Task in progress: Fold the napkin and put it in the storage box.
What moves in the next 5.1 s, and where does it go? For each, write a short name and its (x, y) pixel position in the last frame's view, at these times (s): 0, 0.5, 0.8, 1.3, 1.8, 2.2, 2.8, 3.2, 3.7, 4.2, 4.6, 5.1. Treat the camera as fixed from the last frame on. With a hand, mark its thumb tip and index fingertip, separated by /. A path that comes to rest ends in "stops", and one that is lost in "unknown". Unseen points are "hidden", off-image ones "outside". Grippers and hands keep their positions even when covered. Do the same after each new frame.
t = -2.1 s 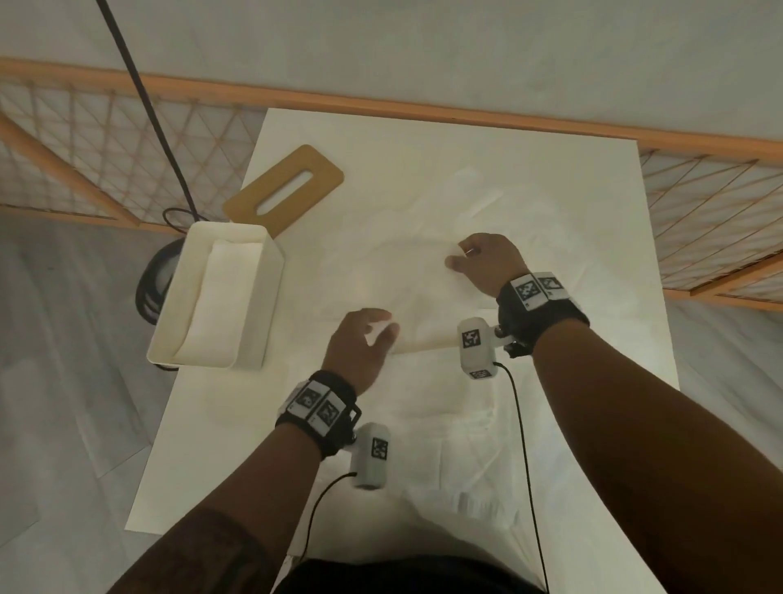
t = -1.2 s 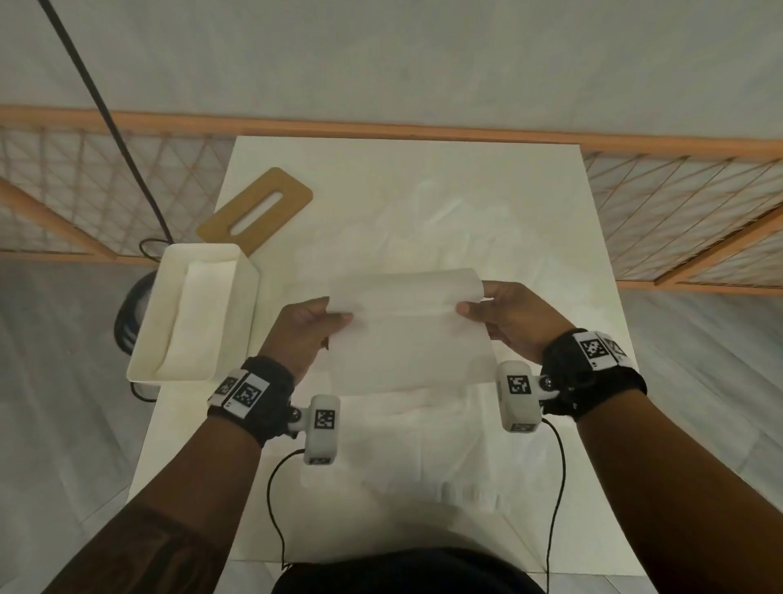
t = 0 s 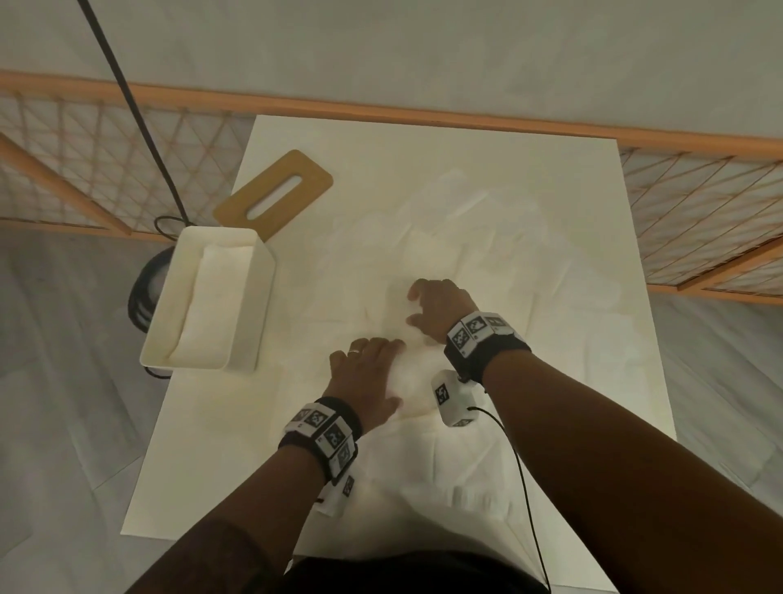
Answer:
white paper napkin: (422, 276) (439, 267) (475, 277) (471, 306) (428, 336) (436, 342) (423, 385) stops
white paper napkin: hidden hidden hidden hidden hidden hidden hidden (445, 278) (445, 278) (447, 278) (450, 293) (430, 303)
left hand: (403, 398)/(401, 343) (407, 395)/(405, 348) (433, 296)/(396, 266) (404, 277)/(414, 282) (380, 330)/(381, 299) (375, 338)/(393, 330) (371, 386)/(377, 382) (378, 384)/(370, 366) (405, 382)/(412, 344) (405, 382)/(414, 343) (437, 334)/(390, 266) (399, 271)/(403, 264)
right hand: (409, 316)/(412, 299) (480, 236)/(471, 239) (515, 211)/(511, 213) (537, 235)/(530, 240) (488, 336)/(487, 312) (504, 333)/(501, 331) (474, 375)/(465, 365) (473, 316)/(476, 309) (480, 293)/(499, 266) (495, 277)/(493, 261) (507, 250)/(499, 248) (478, 285)/(474, 290)

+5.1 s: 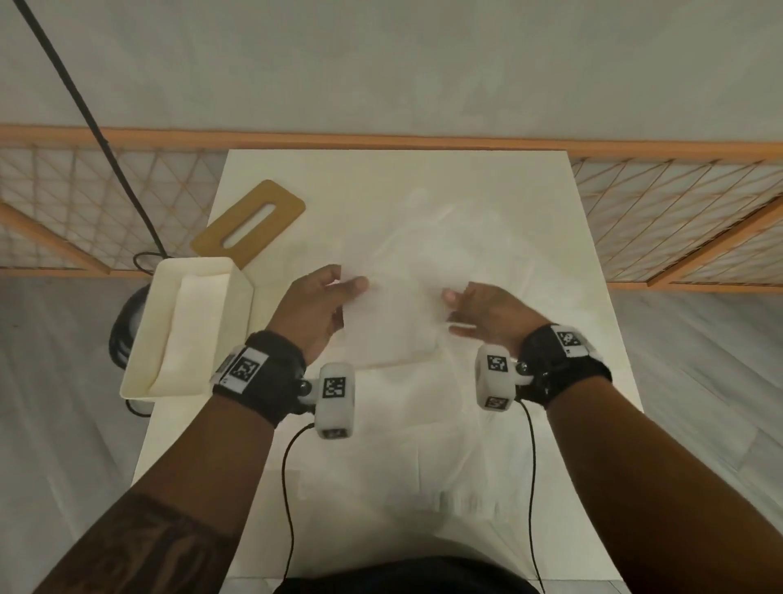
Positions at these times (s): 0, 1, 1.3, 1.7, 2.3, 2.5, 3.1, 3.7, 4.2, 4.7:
white paper napkin: (395, 312) (398, 379) (398, 394) (395, 401) (395, 401) (395, 401) (395, 401) hidden hidden hidden
white paper napkin: hidden hidden (368, 320) (368, 320) (368, 317) (386, 300) (430, 354) (410, 372) (403, 367) (395, 396)
left hand: (367, 285)/(369, 278) (347, 367)/(359, 363) (342, 397)/(354, 392) (376, 402)/(366, 360) (380, 402)/(376, 361) (379, 402)/(375, 360) (400, 337)/(400, 330) (366, 353)/(375, 338) (343, 371)/(356, 359) (344, 393)/(349, 388)
right hand: (441, 292)/(441, 298) (442, 348)/(435, 347) (441, 379)/(438, 372) (383, 338)/(403, 327) (406, 295)/(412, 298) (442, 264)/(444, 267) (455, 276)/(445, 294) (452, 346)/(442, 345) (459, 352)/(438, 343) (444, 378)/(435, 372)

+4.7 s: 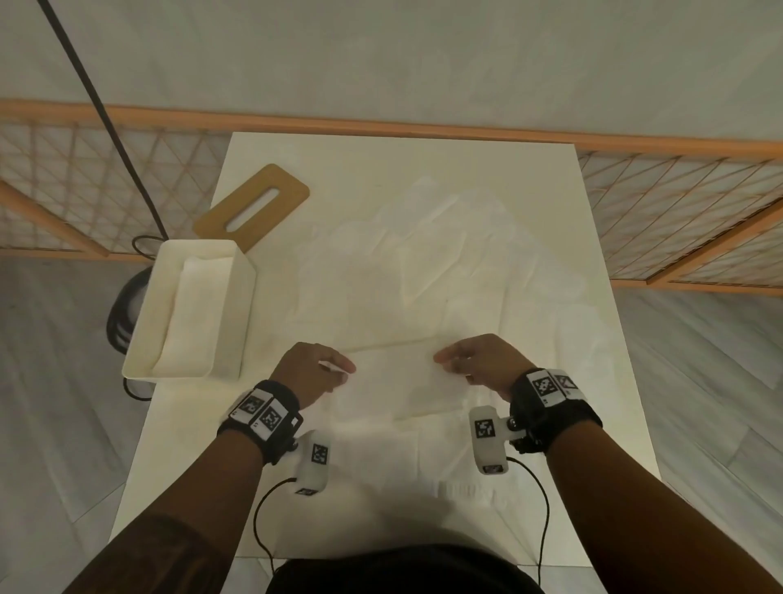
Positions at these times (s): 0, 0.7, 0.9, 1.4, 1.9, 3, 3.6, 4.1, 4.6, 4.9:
white paper napkin: (471, 312) (471, 312) (470, 305) (460, 255) (404, 321) (399, 371) (392, 381) stops
white paper napkin: hidden hidden hidden hidden hidden (353, 296) (349, 295) (405, 294) (403, 325) (400, 323)
left hand: (346, 378)/(351, 373) (386, 381)/(388, 347) (384, 374)/(388, 343) (410, 306)/(397, 298) (353, 313)/(356, 302) (339, 368)/(356, 367) (377, 389)/(370, 380) (344, 294)/(358, 302) (371, 310)/(367, 290) (352, 327)/(360, 303)
right hand: (446, 366)/(438, 360) (473, 301)/(478, 280) (485, 287)/(489, 277) (489, 216)/(484, 219) (446, 294)/(437, 296) (452, 366)/(442, 356) (391, 310)/(406, 311) (455, 267)/(456, 267) (462, 277)/(446, 299) (450, 306)/(442, 304)

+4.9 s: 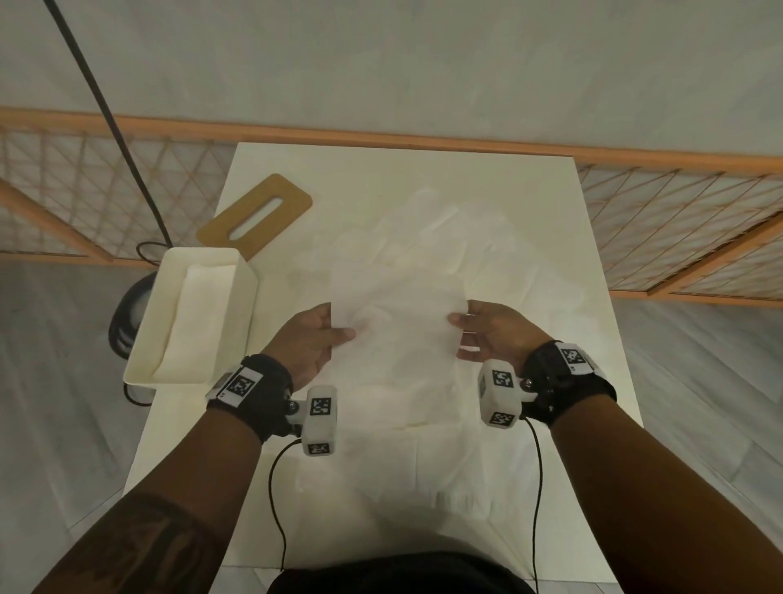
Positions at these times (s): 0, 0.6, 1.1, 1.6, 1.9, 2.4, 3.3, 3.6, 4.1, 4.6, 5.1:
white paper napkin: (399, 333) (398, 358) (396, 380) (389, 398) (389, 398) (389, 398) (389, 398) (389, 398) hidden hidden hidden
white paper napkin: hidden hidden hidden (365, 315) (357, 317) (362, 308) (381, 312) (385, 328) (388, 388) (383, 400) (383, 400)
left hand: (351, 336)/(360, 313) (337, 355)/(348, 346) (338, 375)/(351, 372) (373, 399)/(372, 365) (371, 401)/(372, 364) (392, 347)/(366, 324) (346, 313)/(350, 309) (327, 324)/(340, 314) (349, 378)/(343, 373) (368, 389)/(361, 350) (364, 386)/(362, 347)
right hand: (448, 317)/(441, 314) (461, 352)/(438, 345) (450, 372)/(439, 365) (396, 326)/(403, 304) (393, 325)/(392, 323) (406, 297)/(407, 298) (434, 310)/(421, 309) (449, 322)/(436, 316) (446, 363)/(433, 366) (391, 327)/(399, 300) (388, 309)/(395, 308)

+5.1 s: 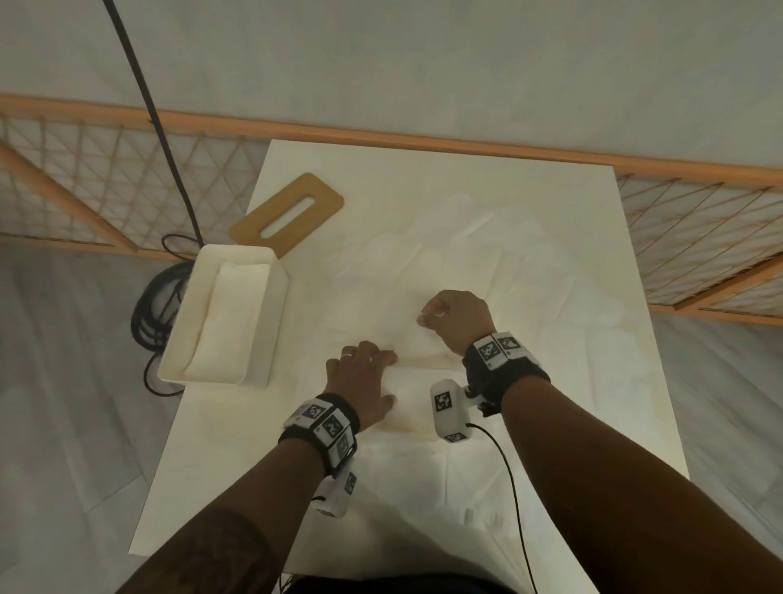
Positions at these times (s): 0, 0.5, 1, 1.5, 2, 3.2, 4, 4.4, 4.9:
white paper napkin: (385, 316) (436, 303) (453, 294) (438, 346) (444, 370) (438, 392) (437, 394) (454, 412) (454, 412)
left hand: (395, 393)/(393, 353) (412, 326)/(400, 337) (415, 308)/(414, 308) (412, 313)/(405, 303) (382, 354)/(398, 337) (392, 377)/(382, 355) (381, 361)/(379, 362) (420, 390)/(421, 352) (430, 397)/(425, 362)
right hand: (422, 316)/(429, 315) (482, 286)/(484, 282) (520, 286)/(495, 296) (498, 326)/(482, 313) (487, 352)/(484, 340) (480, 371)/(485, 368) (477, 365)/(481, 370) (478, 344)/(490, 332) (480, 336)/(487, 332)

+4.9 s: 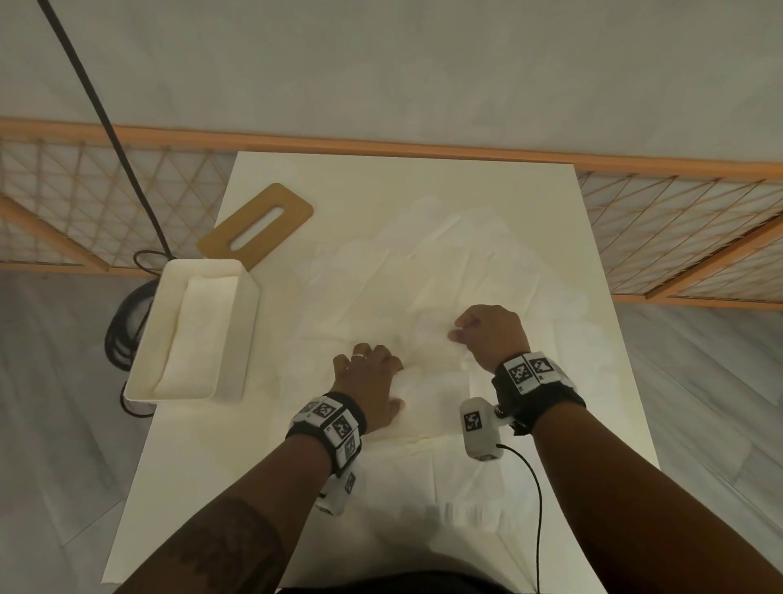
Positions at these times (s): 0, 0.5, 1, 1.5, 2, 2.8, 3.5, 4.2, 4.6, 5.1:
white paper napkin: (426, 337) (430, 336) (453, 266) (420, 338) (406, 391) (410, 431) stops
white paper napkin: hidden hidden hidden hidden hidden (412, 326) (433, 322) (436, 324) (401, 343) (399, 368)
left hand: (404, 399)/(398, 365) (395, 406)/(405, 383) (427, 320)/(402, 307) (370, 317)/(374, 306) (342, 372)/(363, 369) (391, 409)/(386, 366) (390, 408)/(386, 371) (408, 293)/(402, 290) (346, 321)/(354, 319) (343, 329)/(354, 331)
right hand: (451, 335)/(457, 331) (476, 317)/(475, 317) (516, 244)/(516, 250) (472, 311)/(459, 303) (483, 340)/(455, 342) (435, 352)/(437, 330) (479, 282)/(482, 286) (488, 265)/(458, 291) (453, 314)/(443, 329) (443, 325)/(432, 329)

